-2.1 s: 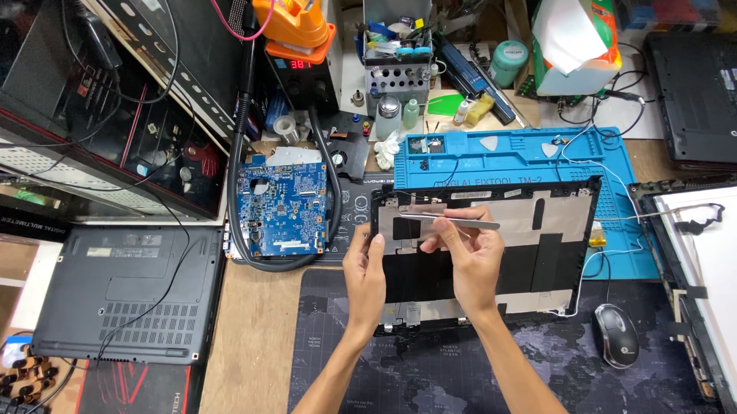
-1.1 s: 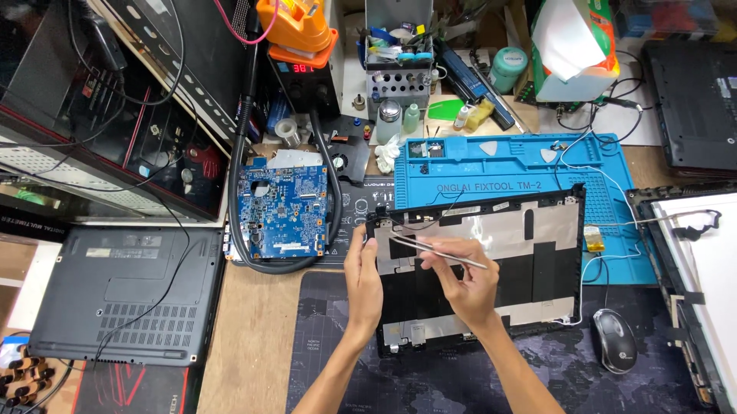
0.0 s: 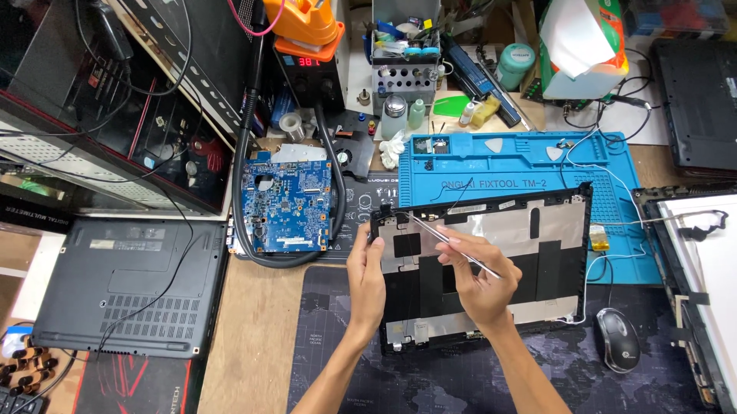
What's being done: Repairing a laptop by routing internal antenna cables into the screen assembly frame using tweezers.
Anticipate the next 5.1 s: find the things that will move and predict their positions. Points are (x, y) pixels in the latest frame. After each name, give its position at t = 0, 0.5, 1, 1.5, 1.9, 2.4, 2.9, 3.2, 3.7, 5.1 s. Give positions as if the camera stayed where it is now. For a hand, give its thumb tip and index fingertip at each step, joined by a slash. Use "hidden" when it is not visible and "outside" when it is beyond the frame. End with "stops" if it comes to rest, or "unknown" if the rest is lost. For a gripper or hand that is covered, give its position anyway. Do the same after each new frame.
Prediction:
black laptop screen lid with silver foil: (480, 269) (480, 269) (481, 269) (479, 271) (481, 271) (481, 273) (481, 280) (485, 282) (484, 283) (483, 290)
metal tweezers: (454, 245) (448, 249) (451, 248) (444, 255) (445, 254) (444, 270) (437, 286) (459, 262) (454, 262) (445, 262)
left hand: (371, 245)/(384, 229) (371, 244)/(385, 229) (371, 242)/(386, 227) (372, 245)/(386, 231) (371, 236)/(387, 223) (369, 231)/(380, 245) (373, 237)/(381, 249) (377, 240)/(388, 244) (377, 243)/(389, 239) (378, 243)/(394, 232)
right hand: (441, 243)/(445, 245) (435, 246)/(441, 249) (439, 247)/(446, 250) (431, 255)/(436, 257) (436, 254)/(440, 256) (434, 274)/(441, 270) (429, 291)/(434, 287) (450, 268)/(459, 263) (445, 270)/(453, 261) (434, 267)/(441, 263)

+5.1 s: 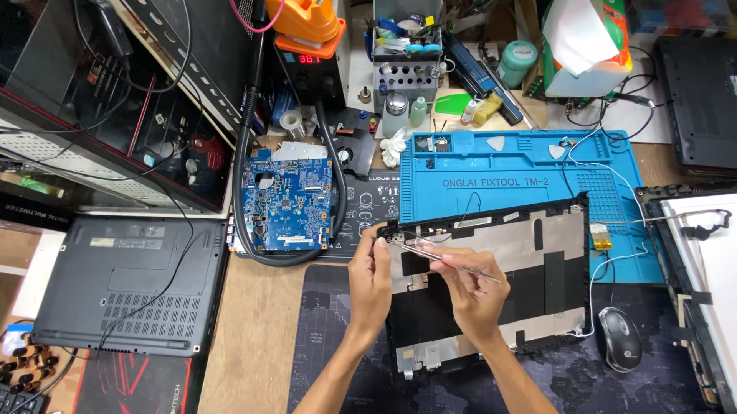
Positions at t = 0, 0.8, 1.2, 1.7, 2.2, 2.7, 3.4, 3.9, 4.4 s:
metal tweezers: (449, 260) (445, 260) (451, 249) (455, 250) (450, 267) (458, 249) stops
left hand: (382, 240)/(397, 229) (383, 240)/(397, 229) (380, 241)/(396, 233) (386, 244)/(398, 239) (384, 243)/(391, 249) (379, 239)/(394, 236) stops
right hand: (438, 265)/(445, 260) (437, 267)/(442, 260) (435, 253)/(442, 247) (439, 251)/(446, 247) (440, 268)/(450, 266) (450, 249)/(456, 244) (447, 239)/(452, 239) (447, 246)/(454, 243) (448, 246)/(455, 242)

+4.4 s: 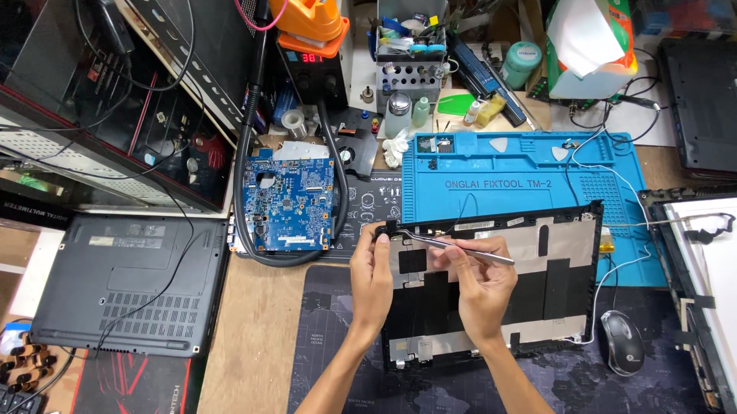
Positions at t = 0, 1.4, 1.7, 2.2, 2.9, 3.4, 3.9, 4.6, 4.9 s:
black laptop screen lid with silver foil: (487, 285) (493, 286) (493, 286) (470, 274) (455, 256) (447, 286) (445, 293) (440, 270) (442, 247)
metal tweezers: (459, 248) (462, 240) (462, 232) (496, 241) (617, 278) (583, 222) (508, 231) (567, 254) (563, 254)
white antenna cable: (616, 266) (616, 266) (616, 266) (616, 266) (626, 242) (592, 216) (540, 180) (473, 246) (456, 198)
left hand: (383, 236)/(397, 236) (401, 242)/(406, 236) (399, 240)/(405, 237) (377, 236)/(382, 231) (338, 246)/(333, 236) (326, 263)/(326, 256) (338, 270)/(340, 266) (336, 267)/(330, 268) (339, 270)/(340, 264)
right hand: (450, 250)/(457, 245) (451, 236)/(457, 240) (451, 229)/(455, 231) (481, 245)/(471, 241) (606, 274)/(584, 278) (564, 227)/(549, 236) (500, 234)/(491, 224) (538, 254)/(529, 245) (570, 254)/(576, 240)

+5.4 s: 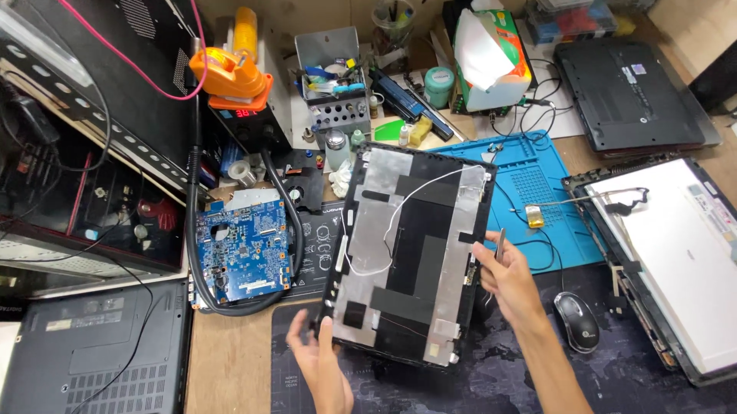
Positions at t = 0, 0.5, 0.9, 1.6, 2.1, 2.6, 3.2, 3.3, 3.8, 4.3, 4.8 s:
black laptop screen lid with silver foil: (408, 256) (426, 275) (433, 289) (443, 342) (435, 343) (422, 346) (415, 352) (415, 352) (418, 352) (428, 353) (434, 356)
metal tweezers: (499, 251) (511, 242) (512, 243) (480, 265) (472, 272) (460, 274) (435, 252) (435, 253) (443, 250) (456, 251) (452, 255)
white antenna cable: (394, 213) (405, 265) (343, 231) (324, 241) (310, 244) (315, 264) (400, 253) (400, 254) (404, 255) (415, 256) (421, 256)
left hand: (323, 318)/(309, 316) (443, 348)/(410, 291) (345, 278)/(355, 269) (327, 240)/(253, 247) (379, 251)/(378, 250) (387, 247)/(380, 252) (402, 257)/(394, 263) (405, 260)/(396, 265) (404, 263)/(396, 269) (416, 262)/(405, 268) (427, 262)/(413, 271)
right hand: (475, 248)/(479, 237) (484, 245)/(481, 233) (491, 249)/(486, 235) (463, 279)/(451, 266) (457, 283)/(440, 272) (439, 285)/(430, 272) (415, 263)/(414, 260) (415, 263)/(417, 260) (422, 262)/(422, 261) (441, 258)/(440, 266) (441, 262)/(440, 263)

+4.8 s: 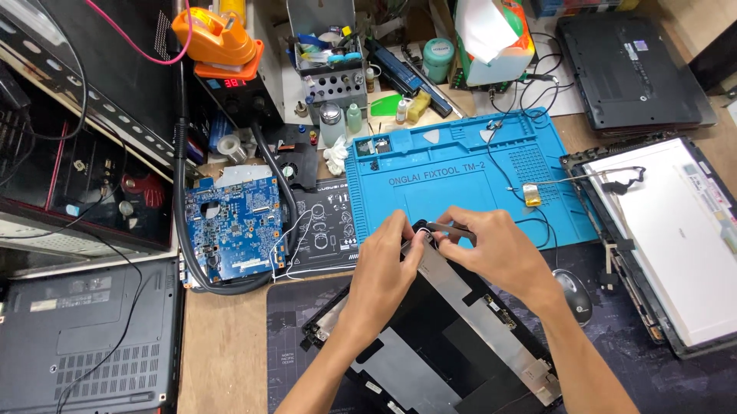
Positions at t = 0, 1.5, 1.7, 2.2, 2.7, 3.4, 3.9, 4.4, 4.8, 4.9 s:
black laptop screen lid with silver foil: (431, 330) (432, 327) (431, 326) (430, 324) (431, 324) (410, 309) (408, 314) stops
metal tweezers: (450, 230) (452, 215) (451, 214) (450, 213) (452, 215) (464, 195) (459, 208) stops
white antenna cable: (419, 231) (420, 232) (420, 231) (420, 230) (417, 233) (412, 211) (408, 228) stops
left hand: (425, 237)/(411, 246) (421, 242)/(412, 248) (420, 240)/(410, 248) (421, 241)/(412, 249) (415, 246)/(406, 253) (410, 222)/(401, 226) (407, 237)/(397, 243) (415, 228)/(406, 235) (410, 234)/(403, 241) (410, 236)/(404, 243)
right hand: (439, 237)/(438, 239) (433, 224)/(435, 228) (431, 225)/(433, 227) (426, 224)/(432, 225) (428, 224)/(432, 223) (440, 200)/(445, 204) (426, 214)/(434, 211) (427, 214)/(438, 213) stops

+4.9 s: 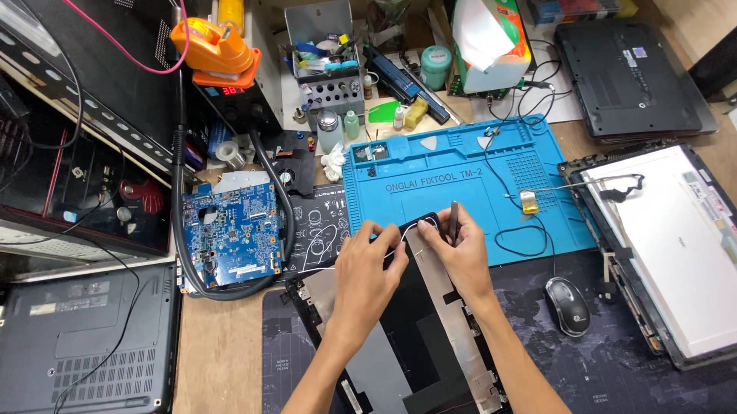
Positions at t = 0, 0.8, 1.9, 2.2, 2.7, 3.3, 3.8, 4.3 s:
metal tweezers: (454, 221) (449, 225) (457, 208) (434, 219) (425, 226) (438, 221) stops
white antenna cable: (404, 232) (398, 239) (395, 238) (395, 241) (388, 241) stops
left hand: (403, 244)/(397, 251) (398, 247)/(389, 253) (392, 247)/(381, 254) (391, 250)/(383, 257) (383, 249)/(379, 251) (382, 253)/(388, 248) (374, 247)/(373, 247) (374, 251)/(373, 253)
right hand: (418, 224)/(430, 225) (409, 233)/(434, 230) (413, 228)/(442, 198) (407, 234)/(411, 221) (403, 239)/(409, 230) (409, 234)/(425, 228) stops

